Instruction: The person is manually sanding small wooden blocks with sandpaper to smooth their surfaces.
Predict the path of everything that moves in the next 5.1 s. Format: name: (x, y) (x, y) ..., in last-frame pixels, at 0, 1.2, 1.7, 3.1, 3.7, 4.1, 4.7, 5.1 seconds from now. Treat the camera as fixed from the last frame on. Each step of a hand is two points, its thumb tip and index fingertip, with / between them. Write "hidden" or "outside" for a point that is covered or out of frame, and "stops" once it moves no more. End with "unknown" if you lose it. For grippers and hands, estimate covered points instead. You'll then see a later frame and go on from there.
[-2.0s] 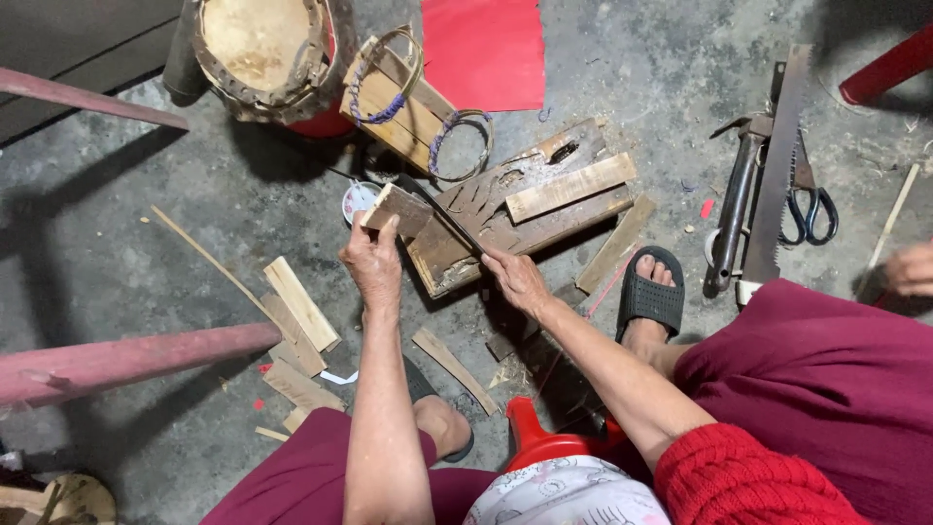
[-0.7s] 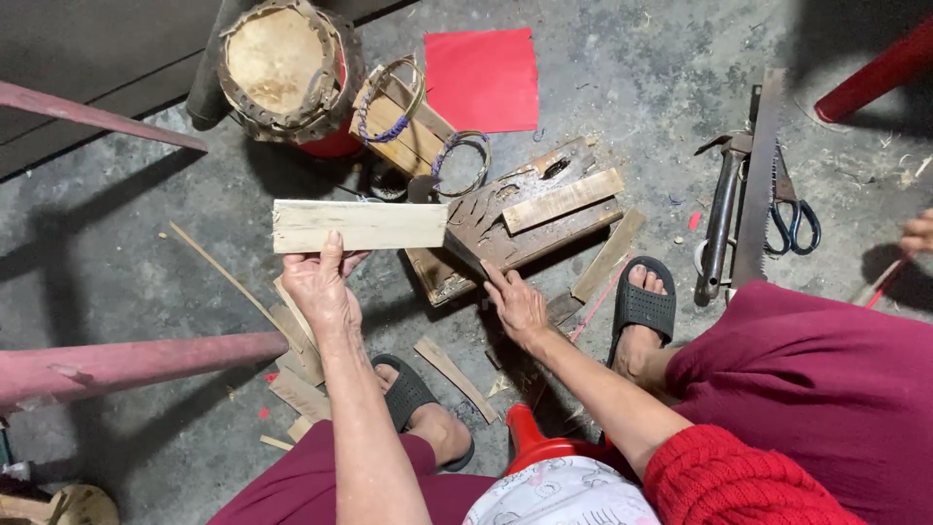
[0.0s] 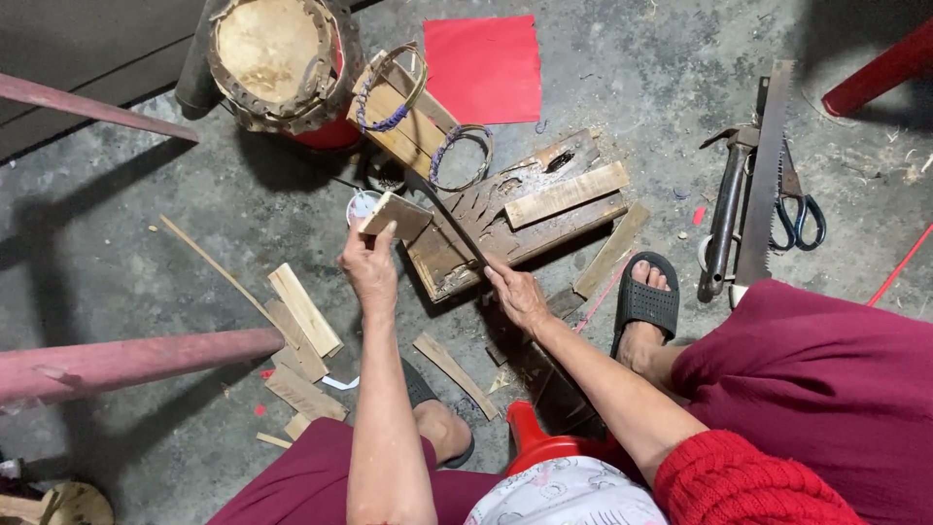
pale flat wooden block: (395, 219) (397, 208) (344, 220) (443, 210) (456, 219) (453, 224) (476, 228) (476, 218)
curved sickle with wooden handle: (472, 248) (469, 245) (473, 248) (737, 48) (656, 175) (657, 184) stops
reddish-brown sandpaper piece: hidden hidden hidden (509, 321) (509, 321) (509, 321) (494, 321) (515, 291)
left hand: (397, 219)/(388, 217) (395, 211)/(387, 212) (319, 224)/(306, 229) (407, 199)/(401, 191) (423, 206)/(418, 207) (419, 210)/(421, 213) (477, 223)/(464, 218) (485, 234)/(468, 217)
right hand: (489, 272)/(480, 256) (485, 264)/(474, 250) (490, 270)/(480, 255) outside (649, 191)/(669, 156) (646, 196)/(660, 167) (522, 344)/(502, 345) (528, 320)/(514, 316)

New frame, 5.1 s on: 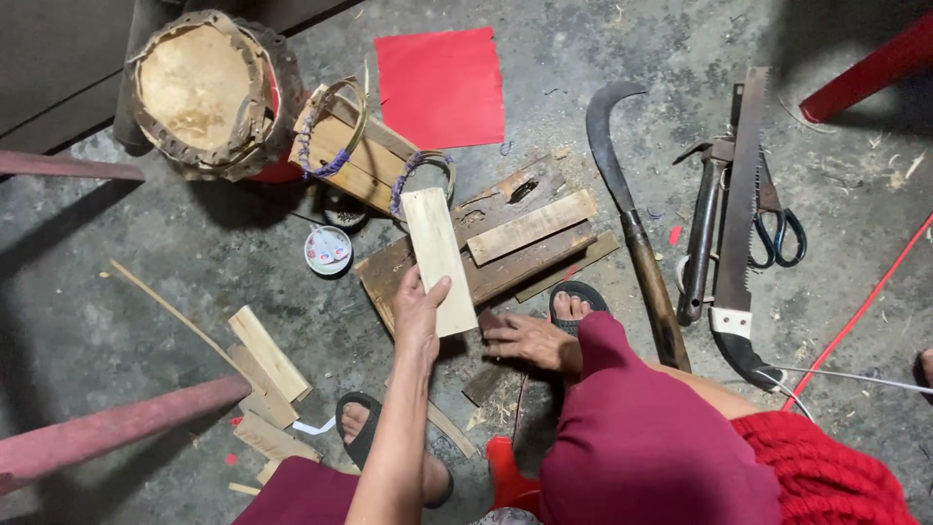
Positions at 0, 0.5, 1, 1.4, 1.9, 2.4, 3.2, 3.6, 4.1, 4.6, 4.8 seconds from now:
pale flat wooden block: (439, 261) (444, 247) (522, 250) (517, 255) (518, 250) (518, 247) (520, 247) stops
reddish-brown sandpaper piece: (490, 324) (518, 315) (566, 204) (550, 213) (533, 217) (528, 214) (514, 232) (510, 236) (502, 260) (551, 188) (570, 156)
left hand: (449, 278)/(431, 259) (446, 265)/(430, 244) (509, 261)/(502, 235) (482, 270)/(485, 283) (484, 285)/(481, 283) (484, 283)/(480, 283) (482, 281)/(479, 282) (482, 281)/(479, 282) (481, 282)/(478, 282) (479, 281)/(477, 281) (473, 259)/(469, 252)
right hand: (505, 354)/(490, 350) (534, 329)/(518, 317) (572, 232)/(566, 215) (557, 238)/(550, 222) (534, 256)/(524, 250) (532, 232)/(525, 229) (521, 248)/(508, 240) (520, 252)/(509, 250) (518, 280)/(505, 274) (563, 205)/(551, 202) (592, 183)/(579, 164)

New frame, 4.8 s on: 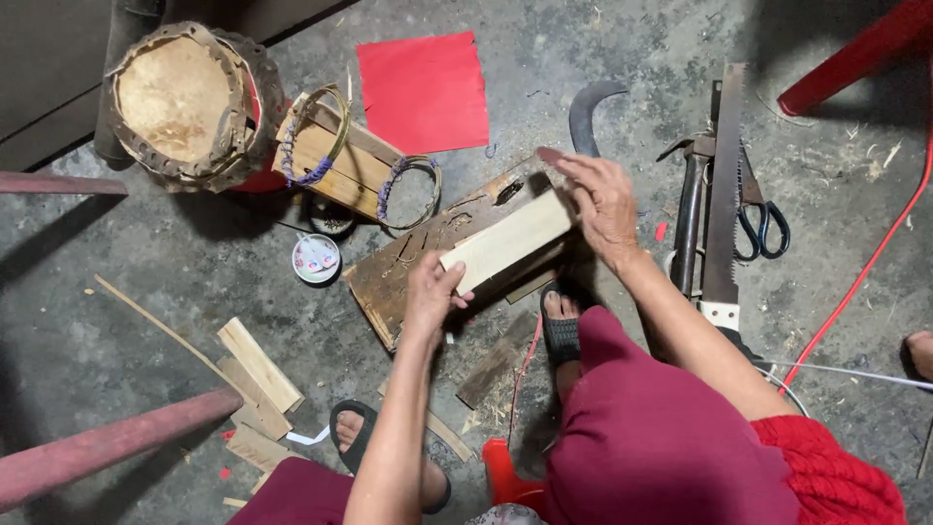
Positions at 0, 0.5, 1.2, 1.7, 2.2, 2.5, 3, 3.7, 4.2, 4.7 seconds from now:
pale flat wooden block: (506, 242) (497, 263) (526, 235) (511, 252) (512, 240) (514, 241) (507, 246) (491, 240) (491, 247) (490, 249)
reddish-brown sandpaper piece: (551, 157) (519, 243) (562, 228) (571, 200) (496, 258) (491, 246) (496, 252) (539, 175) (506, 218) (532, 207)
left hand: (459, 263)/(455, 256) (458, 238)/(446, 234) (526, 292)/(516, 272) (486, 288)/(486, 271) (491, 276)/(483, 263) (500, 274)/(484, 260) (492, 275)/(479, 261) (475, 272)/(465, 261) (472, 272)/(464, 264) (468, 273)/(458, 268)
right hand: (575, 183)/(561, 165) (511, 246)/(504, 235) (550, 236)/(549, 226) (583, 226)/(578, 199) (527, 275)/(496, 270) (518, 277)/(492, 258) (517, 275)/(490, 255) (564, 188)/(534, 173) (518, 230)/(499, 220) (538, 236)/(522, 215)

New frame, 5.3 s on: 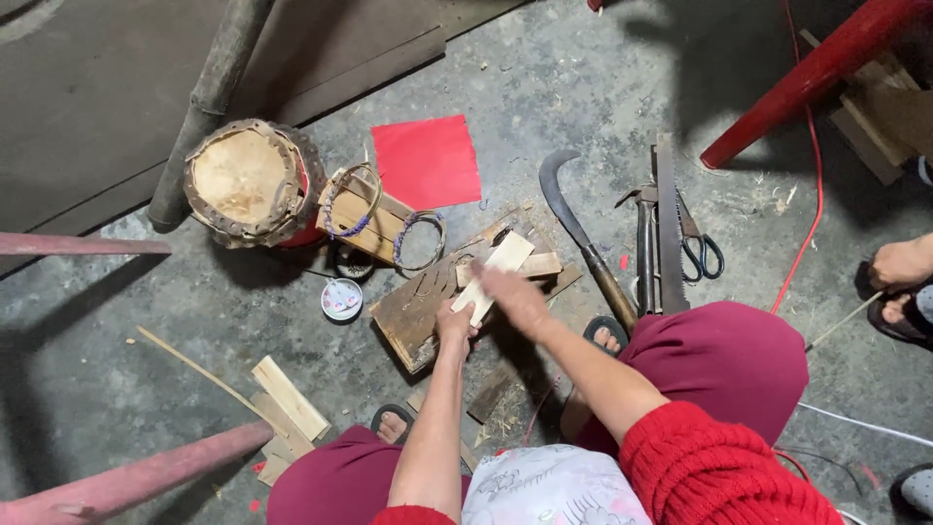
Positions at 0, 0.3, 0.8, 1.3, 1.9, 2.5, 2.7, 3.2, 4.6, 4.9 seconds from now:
pale flat wooden block: (494, 274) (485, 264) (478, 278) (480, 289) (487, 292) (490, 287) (485, 294) (487, 293) (477, 284) (474, 288)
reddish-brown sandpaper piece: (477, 270) (559, 222) (526, 244) (484, 262) (497, 259) (476, 279) (514, 253) (503, 257) (495, 262) (472, 276)
left hand: (472, 303)/(463, 299) (465, 283)/(453, 281) (454, 299)/(448, 301) (451, 302)/(448, 303) (456, 311)/(452, 314) (455, 309)/(452, 312) (457, 311)/(453, 314) (457, 310)/(454, 313) (445, 308)/(420, 298) (444, 308)/(447, 307)
right hand: (505, 284)/(492, 273) (563, 245)/(562, 222) (529, 269)/(521, 247) (502, 294)/(484, 271) (511, 293)/(491, 278) (501, 304)/(481, 288) (520, 285)/(500, 270) (524, 288)/(505, 267) (511, 288)/(491, 272) (492, 307)/(475, 289)

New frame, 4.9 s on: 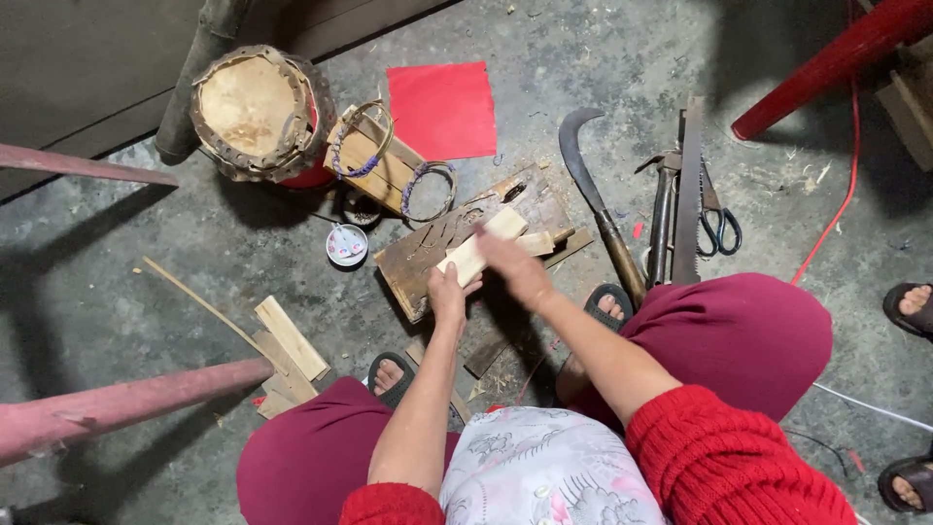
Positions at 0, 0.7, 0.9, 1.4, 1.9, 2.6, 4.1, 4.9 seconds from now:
pale flat wooden block: (481, 246) (488, 244) (483, 252) (485, 246) (483, 248) (485, 244) (485, 245) (458, 205)
reddish-brown sandpaper piece: (480, 233) (448, 246) (508, 209) (481, 229) (511, 210) (498, 229) (505, 212) (531, 155)
left hand: (448, 264)/(452, 263) (451, 265)/(455, 267) (454, 267)/(457, 268) (450, 262)/(453, 263) (452, 260)/(455, 262) (449, 258)/(456, 259) (448, 254)/(455, 253) (400, 207)/(403, 200)
right hand: (498, 267)/(482, 247) (469, 273)/(447, 259) (521, 245)/(500, 218) (503, 266)/(482, 242) (529, 210)/(530, 195) (516, 265)/(490, 230) (533, 250)/(511, 213) (524, 174)/(534, 137)

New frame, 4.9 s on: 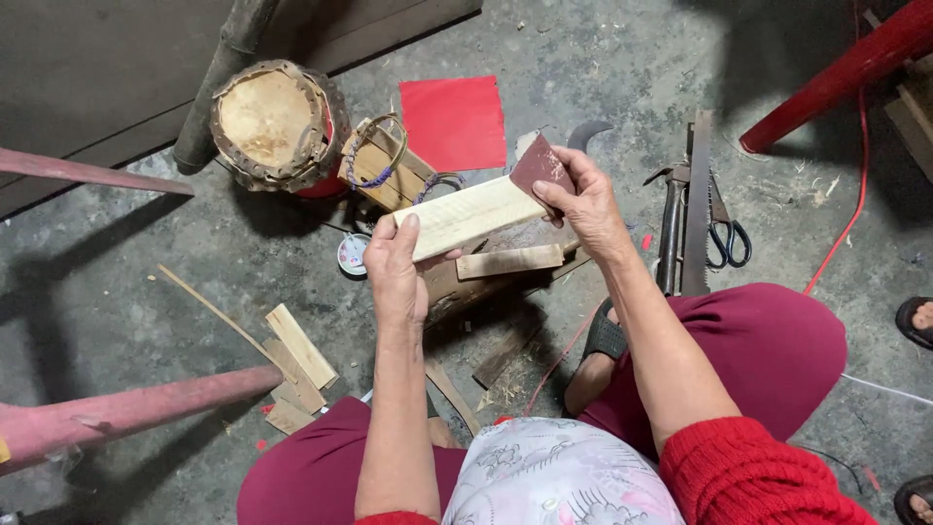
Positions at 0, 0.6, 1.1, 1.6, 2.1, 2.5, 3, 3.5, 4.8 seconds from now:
pale flat wooden block: (469, 216) (482, 221) (473, 245) (487, 222) (479, 250) (502, 261) (488, 264) (498, 276) (491, 268)
reddish-brown sandpaper piece: (541, 168) (534, 187) (502, 279) (521, 254) (538, 233) (547, 195) (544, 211) (512, 243) (501, 253)
left hand: (413, 217)/(416, 210) (460, 246)/(428, 190) (471, 236)/(437, 210) (500, 249)/(485, 244) (475, 264)/(470, 257) (494, 282)/(493, 262) (482, 282)/(478, 269) (479, 292)/(480, 287) (453, 276)/(473, 279)
right hand: (534, 185)/(543, 150) (536, 193)/(533, 190) (489, 256)/(484, 259) (482, 274)/(477, 275) (538, 237)/(535, 235) (560, 209)/(552, 188) (554, 217)/(556, 201) (518, 253)/(516, 228) (509, 248)/(509, 227)

